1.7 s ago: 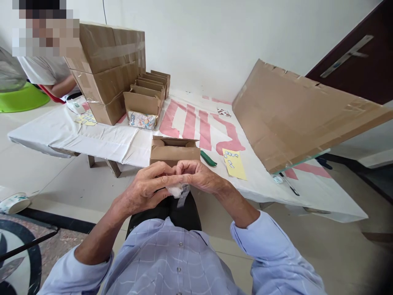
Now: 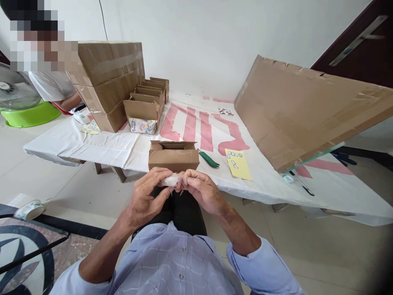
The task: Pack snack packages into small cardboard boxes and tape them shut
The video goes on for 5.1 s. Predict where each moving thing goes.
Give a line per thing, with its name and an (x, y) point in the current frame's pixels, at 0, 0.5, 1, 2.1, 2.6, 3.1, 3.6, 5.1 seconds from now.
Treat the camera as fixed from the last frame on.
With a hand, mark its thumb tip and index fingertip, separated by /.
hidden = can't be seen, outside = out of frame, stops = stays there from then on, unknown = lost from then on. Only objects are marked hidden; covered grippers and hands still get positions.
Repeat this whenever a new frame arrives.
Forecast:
crumpled wad of clear tape: (171, 180) (169, 180) (168, 179) (167, 174) (168, 170) (175, 174) (177, 178) (182, 180)
left hand: (171, 184)/(176, 176) (168, 183)/(174, 178) (167, 183)/(172, 175) (168, 178)/(170, 175) (169, 172)/(167, 172) (174, 178)/(167, 177) (177, 185)/(167, 182) (181, 174)/(182, 172)
right hand: (184, 178)/(186, 187) (181, 180)/(181, 187) (180, 179)/(180, 187) (178, 177)/(178, 184) (175, 182)/(172, 178) (175, 184)/(177, 190) (176, 188)/(180, 192) (188, 185)/(190, 191)

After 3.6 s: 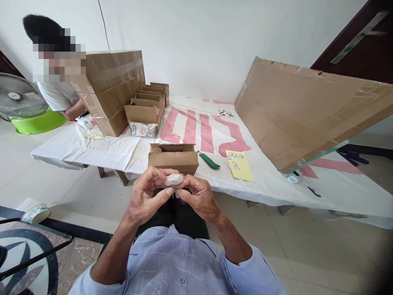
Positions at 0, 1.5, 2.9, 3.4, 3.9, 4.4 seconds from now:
crumpled wad of clear tape: (174, 179) (181, 181) (194, 181) (211, 184) (271, 168) hidden
left hand: (174, 186)/(165, 183) (178, 176)/(180, 173) (195, 187)/(193, 181) (209, 194)/(208, 180) (204, 208)/(207, 206) (198, 206)/(203, 203)
right hand: (173, 190)/(178, 194) (186, 186)/(187, 193) (193, 185)/(192, 183) (214, 187)/(207, 186) (270, 161)/(269, 166) unknown

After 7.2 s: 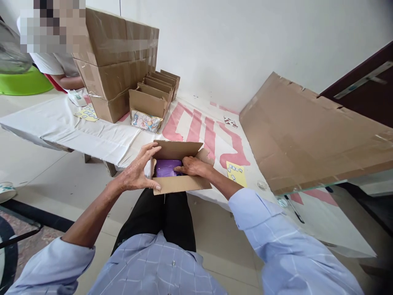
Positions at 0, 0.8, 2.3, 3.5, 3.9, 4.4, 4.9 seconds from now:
small open cardboard box: (178, 167) (178, 168) (171, 161) (204, 143) stops
purple soft package: (168, 169) (167, 169) (174, 156) (195, 175) (166, 158) (155, 161) (160, 150)
left hand: (162, 191)/(162, 147) (162, 193)/(161, 146) (161, 173)/(157, 145) (176, 178)/(184, 149) (164, 170)/(160, 150) (153, 163)/(146, 155) (151, 148)/(149, 142)
right hand: (173, 170)/(183, 170) (175, 177)/(169, 164) (182, 154)/(179, 153) (208, 170)/(201, 166) (192, 169)/(181, 149) (165, 162)/(162, 161) (172, 149)/(165, 152)

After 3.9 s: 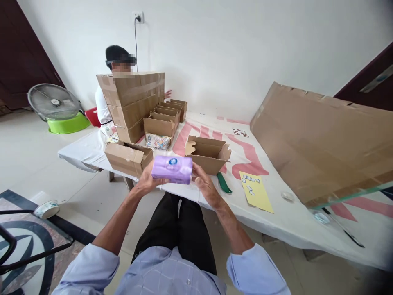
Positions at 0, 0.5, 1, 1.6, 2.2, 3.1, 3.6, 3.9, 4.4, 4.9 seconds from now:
small open cardboard box: (208, 155) (208, 155) (208, 155) (208, 155) (208, 155) (200, 152) (180, 146) (167, 143) (165, 146) (160, 144)
purple soft package: (172, 169) (166, 175) (169, 164) (167, 130) (166, 121) (165, 152) (188, 179) (189, 179) (188, 178) (183, 157)
left hand: (171, 179)/(167, 163) (163, 176)/(158, 170) (161, 163)/(160, 159) (154, 129)/(158, 127) unknown
right hand: (193, 176)/(185, 161) (174, 174)/(172, 174) (179, 162)/(174, 166) (180, 128)/(173, 134) (168, 129)/(173, 124) (208, 157)/(206, 160) unknown

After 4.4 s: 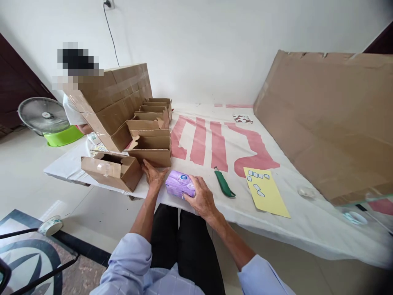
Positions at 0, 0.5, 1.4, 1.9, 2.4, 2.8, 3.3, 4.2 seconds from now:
small open cardboard box: (150, 151) (145, 149) (149, 133) (154, 123) stops
purple soft package: (181, 184) (173, 159) (187, 167) (187, 167) (192, 167) (164, 142) (156, 135) (155, 132)
left hand: (168, 168)/(144, 159) (164, 167)/(141, 158) (163, 145)/(147, 139) (166, 135)/(153, 125) (189, 174)/(194, 159) (164, 149)/(168, 140) (161, 140)/(148, 131) (167, 139)/(156, 133)
right hand: (186, 193)/(185, 175) (179, 165)/(180, 152) (189, 175)/(199, 159) (189, 177)/(200, 161) unknown

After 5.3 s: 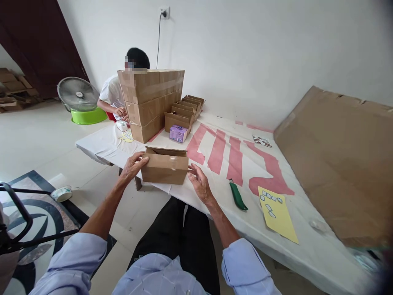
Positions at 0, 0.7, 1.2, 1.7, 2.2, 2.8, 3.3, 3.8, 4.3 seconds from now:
small cardboard box with tape scraps: (165, 166) (191, 179) (188, 178) (189, 178) (189, 179) (197, 181) stops
strip of clear tape: (185, 164) (185, 164) (204, 175) (208, 178) (261, 205) (265, 258) (266, 270) (267, 266) (297, 243)
left hand: (149, 158)/(147, 158) (179, 170)/(177, 167) (179, 171)/(177, 169) (178, 169)/(175, 169) (179, 172)/(176, 166) (281, 245)/(293, 245) (289, 266)/(281, 268) (295, 273)/(289, 267) (269, 233)/(270, 232)
right hand: (188, 173)/(189, 164) (210, 178)/(210, 167) (204, 169)/(201, 174) (216, 174)/(214, 178) (262, 199)/(261, 202) (277, 252)/(263, 250) (279, 275)/(265, 262) (287, 278)/(267, 264) (299, 240)/(295, 240)

